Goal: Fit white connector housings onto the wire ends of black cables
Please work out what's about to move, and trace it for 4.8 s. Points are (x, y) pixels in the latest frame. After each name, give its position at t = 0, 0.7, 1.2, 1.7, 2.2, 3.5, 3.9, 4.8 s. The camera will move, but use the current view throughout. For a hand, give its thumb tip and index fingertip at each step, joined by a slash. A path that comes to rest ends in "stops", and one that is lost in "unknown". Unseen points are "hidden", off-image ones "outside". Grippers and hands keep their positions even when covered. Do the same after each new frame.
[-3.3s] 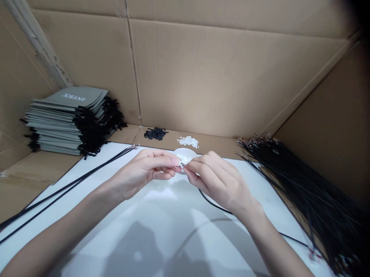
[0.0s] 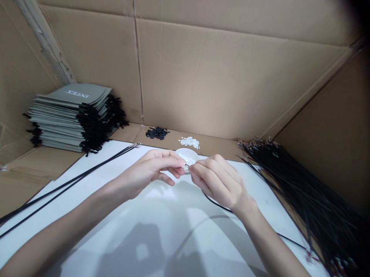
black cable: (228, 210) (226, 210) (233, 217) (233, 219) (240, 222) (278, 234) (273, 231) (231, 214)
left hand: (187, 161)/(183, 170) (181, 169)/(185, 172) (178, 163)/(184, 167) (186, 161)/(187, 156) (187, 167)/(184, 157) (187, 167)/(174, 158) (186, 165)/(177, 155) (187, 158)/(177, 151)
right hand: (194, 170)/(190, 174) (190, 170)/(187, 174) (186, 165)/(188, 172) (190, 167)/(195, 174) (196, 177)/(201, 184) (192, 171)/(195, 183) (192, 168)/(194, 176) (187, 164)/(189, 167)

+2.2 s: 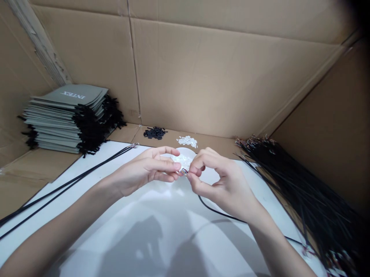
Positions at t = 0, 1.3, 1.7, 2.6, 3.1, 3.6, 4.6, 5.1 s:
black cable: (234, 219) (269, 228) (265, 226) (225, 211) (233, 219) (237, 241) (236, 228) (236, 228)
white connector housing: (181, 169) (180, 168) (180, 165) (179, 161) (181, 164) (182, 169) (182, 166) (180, 164)
left hand: (183, 165)/(180, 156) (182, 166)/(170, 157) (181, 163)/(172, 154) (182, 157)/(173, 150) (183, 168)/(175, 155) (186, 165)/(181, 158) (173, 172)/(183, 172) (173, 169)/(181, 168)
right hand: (192, 176)/(196, 182) (187, 170)/(190, 181) (188, 167)/(189, 174) (182, 163)/(184, 166) (183, 170)/(182, 173) (188, 172)/(187, 181) (186, 166)/(188, 174) (186, 166)/(186, 173)

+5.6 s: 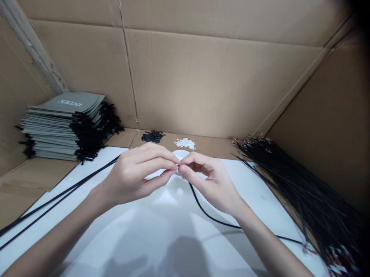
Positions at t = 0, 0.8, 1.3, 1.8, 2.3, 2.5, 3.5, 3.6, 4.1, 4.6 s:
black cable: (231, 225) (229, 229) (227, 225) (225, 220) (211, 213) (267, 226) (283, 232) (283, 232) (286, 233) (275, 231)
white connector housing: (177, 168) (172, 167) (174, 170) (176, 170) (177, 170) (178, 172) (181, 174) (181, 174) (182, 176) (178, 168)
left hand: (171, 169)/(177, 172) (168, 163)/(174, 162) (173, 169)/(175, 172) (174, 167)/(177, 171) (178, 168)/(182, 175) (180, 172)/(182, 177) (184, 174)/(184, 176) (184, 174)/(185, 176) (185, 176)/(185, 180) (181, 169)/(179, 179)
right hand: (179, 167)/(178, 172) (176, 173)/(179, 177) (176, 174)/(178, 179) (176, 170)/(180, 178) (183, 170)/(185, 176) (186, 174)/(187, 179) (191, 177)/(191, 187) (192, 178)/(191, 188) (192, 179)/(191, 187) (187, 172)/(184, 178)

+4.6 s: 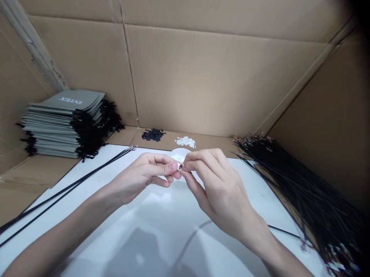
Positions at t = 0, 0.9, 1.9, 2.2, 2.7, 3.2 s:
black cable: (274, 228) (274, 225) outside hidden (236, 185) (233, 229)
white connector housing: (178, 165) (180, 160) hidden hidden (193, 156) (218, 266)
left hand: (181, 167)/(178, 176) (180, 161)/(180, 167) (163, 161)/(169, 158) (159, 187)/(166, 177) unknown
right hand: (187, 170)/(184, 175) (190, 162)/(190, 166) outside/(349, 142) unknown

